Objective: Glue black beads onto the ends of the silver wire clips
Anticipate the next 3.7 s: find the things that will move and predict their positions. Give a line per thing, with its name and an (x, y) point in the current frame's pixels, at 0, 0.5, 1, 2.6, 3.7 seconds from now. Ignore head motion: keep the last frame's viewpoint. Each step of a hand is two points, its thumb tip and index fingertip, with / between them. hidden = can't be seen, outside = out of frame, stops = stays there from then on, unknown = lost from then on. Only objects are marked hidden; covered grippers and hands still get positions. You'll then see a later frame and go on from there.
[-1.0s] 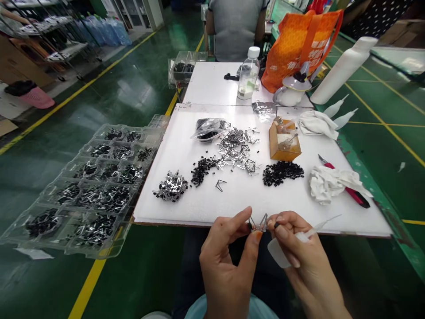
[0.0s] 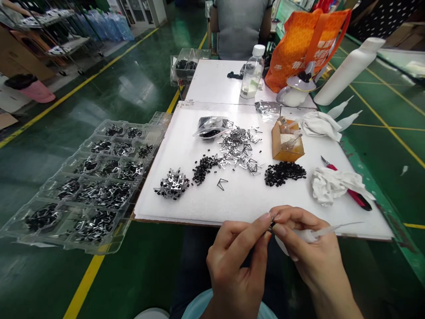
small translucent glue bottle with long nozzle: (297, 239) (308, 238) (318, 193) hidden (320, 249)
silver V-shaped wire clip: (272, 222) (265, 222) (251, 213) (247, 212) (286, 230)
small black bead: (273, 225) (272, 220) (259, 213) (256, 214) (286, 235)
left hand: (261, 234)/(273, 214) (260, 229)/(263, 211) (254, 213)/(244, 199) (254, 213)/(240, 200) (269, 242)/(285, 232)
right hand: (271, 223)/(276, 224) (273, 218)/(282, 216) (307, 164)/(301, 161) unknown

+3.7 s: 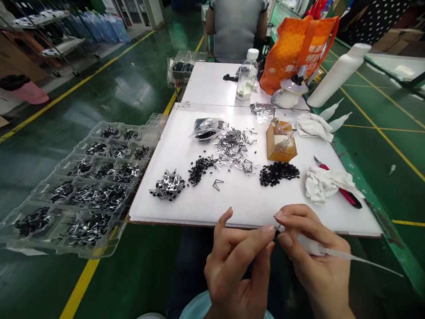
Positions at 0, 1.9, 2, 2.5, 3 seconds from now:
small translucent glue bottle with long nozzle: (309, 245) hidden (360, 215) (347, 208) hidden
left hand: (261, 241)/(275, 229) (209, 188)/(226, 186) (212, 186)/(227, 187) (209, 178)/(215, 173) (209, 178)/(212, 176)

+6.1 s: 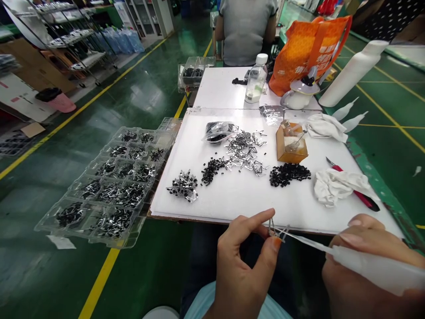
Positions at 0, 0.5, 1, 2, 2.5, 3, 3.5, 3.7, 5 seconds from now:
small translucent glue bottle with long nozzle: (375, 269) (375, 270) (368, 266) (368, 263) (367, 263) (380, 270) (378, 268) (379, 267) (255, 167)
silver V-shaped wire clip: (278, 231) (277, 230) (276, 229) (277, 227) (276, 227) (272, 224) (273, 223) (273, 223) (253, 217)
left hand: (273, 237)/(275, 211) (272, 237)/(274, 210) (272, 235)/(274, 209) (273, 233)/(275, 208) (272, 232)/(274, 208) (268, 228)/(268, 206) (268, 227)/(268, 206) (268, 227)/(268, 206) (249, 218)/(251, 201)
right hand: (414, 286)/(332, 246) outside/(342, 246) outside/(329, 242) outside/(331, 245) outside/(336, 246) outside/(348, 253) outside/(344, 254) outside/(351, 248) (242, 168)/(246, 170)

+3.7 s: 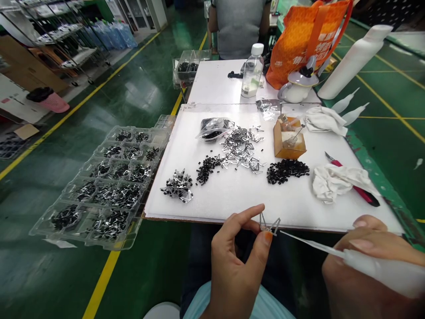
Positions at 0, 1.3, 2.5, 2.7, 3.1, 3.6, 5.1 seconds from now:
small translucent glue bottle with long nozzle: (381, 272) (251, 165) (305, 202) (311, 208) (309, 218) (303, 220) (297, 229)
silver V-shaped wire clip: (269, 225) (248, 219) (238, 210) (243, 215) (251, 212) (253, 214) (274, 218)
small black bead: hidden hidden hidden hidden (295, 211) (289, 208) (274, 224)
left hand: (264, 229)/(264, 207) (244, 219)/(246, 201) (235, 214)/(237, 208) (237, 213)/(239, 211) (244, 213)/(248, 215) (248, 215)/(250, 214) (267, 223)/(272, 222)
right hand: outside/(351, 250) (237, 166)/(242, 168) (291, 198)/(287, 196) (299, 205)/(296, 205) (292, 209)/(293, 207) (287, 206)/(290, 209) (270, 224)/(274, 227)

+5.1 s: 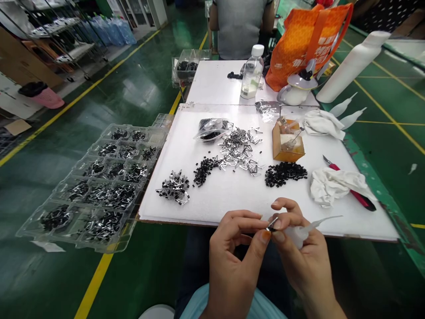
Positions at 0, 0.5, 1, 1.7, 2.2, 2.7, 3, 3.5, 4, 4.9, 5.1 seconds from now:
small translucent glue bottle with long nozzle: (296, 236) (298, 235) (298, 233) (315, 147) (358, 197) (347, 218) (364, 154) (307, 185) (302, 185) (321, 187) (312, 210)
silver V-shaped wire clip: (272, 223) (274, 223) (276, 225) (252, 220) (249, 222) (249, 221) (254, 230) (261, 236) (261, 228) (247, 216) (246, 213)
long thin metal needle: (292, 140) (292, 140) (292, 140) (293, 140) (319, 179) (285, 204) (317, 137) (291, 140) stops
small black bead: (272, 229) (272, 229) (273, 229) (248, 221) (245, 220) (244, 220) (249, 225) (253, 228) (253, 218) (237, 212) (237, 210)
small black bead: hidden hidden hidden hidden hidden hidden hidden hidden hidden (292, 180) (299, 190)
left hand: (265, 229)/(271, 228) (267, 229)/(272, 228) (276, 233)/(272, 230) (245, 219)/(249, 222) (245, 217)/(246, 221) (244, 217)/(245, 220) (249, 219)/(249, 222) (261, 224)/(257, 225) (258, 220)/(254, 228) (245, 210)/(241, 198) (248, 210)/(239, 196)
right hand: (268, 230)/(272, 232) (269, 228)/(274, 231) (271, 228)/(281, 227) (291, 139)/(295, 135) (381, 153)/(357, 167) (357, 179)/(337, 189) (354, 125)/(337, 130) (285, 183)/(288, 184) (287, 184)/(288, 187) (293, 180)/(291, 177) (295, 188)/(289, 186)

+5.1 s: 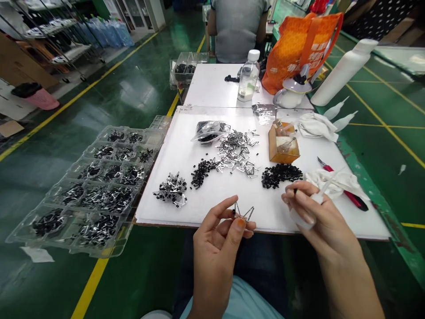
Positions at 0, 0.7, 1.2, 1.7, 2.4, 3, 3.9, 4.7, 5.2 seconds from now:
small translucent glue bottle with long nozzle: (307, 211) (296, 234) (296, 238) (293, 243) (290, 242) (290, 241) (291, 242) (332, 143) (334, 211)
silver V-shaped wire clip: (243, 214) (250, 216) (252, 217) (258, 221) (264, 223) (268, 222) (261, 221) (242, 213) (245, 213)
long thin metal needle: (288, 142) (288, 142) (288, 142) (288, 142) (288, 142) (288, 142) (288, 142) (298, 139) (283, 203)
small black bead: (234, 212) (241, 215) (244, 216) (250, 222) (257, 228) (258, 229) (254, 224) (233, 211) (236, 211)
small black bead: (295, 191) (289, 215) (281, 218) (278, 222) (269, 228) (269, 225) (265, 223) (248, 215) (251, 215)
left hand: (244, 212)/(236, 198) (255, 214)/(243, 202) (255, 219)/(246, 203) (255, 224)/(254, 209) (252, 232)/(264, 216) (254, 232)/(268, 218) (254, 230)/(262, 214) (242, 212)/(234, 201) (246, 212)/(237, 200)
right hand: (290, 189)/(285, 187) (288, 213)/(286, 210) (281, 218)/(277, 210) (272, 223)/(276, 215) (268, 230)/(273, 228) (268, 227)/(273, 227) (263, 227)/(275, 212) (307, 129)/(304, 134) (330, 178)/(315, 190)

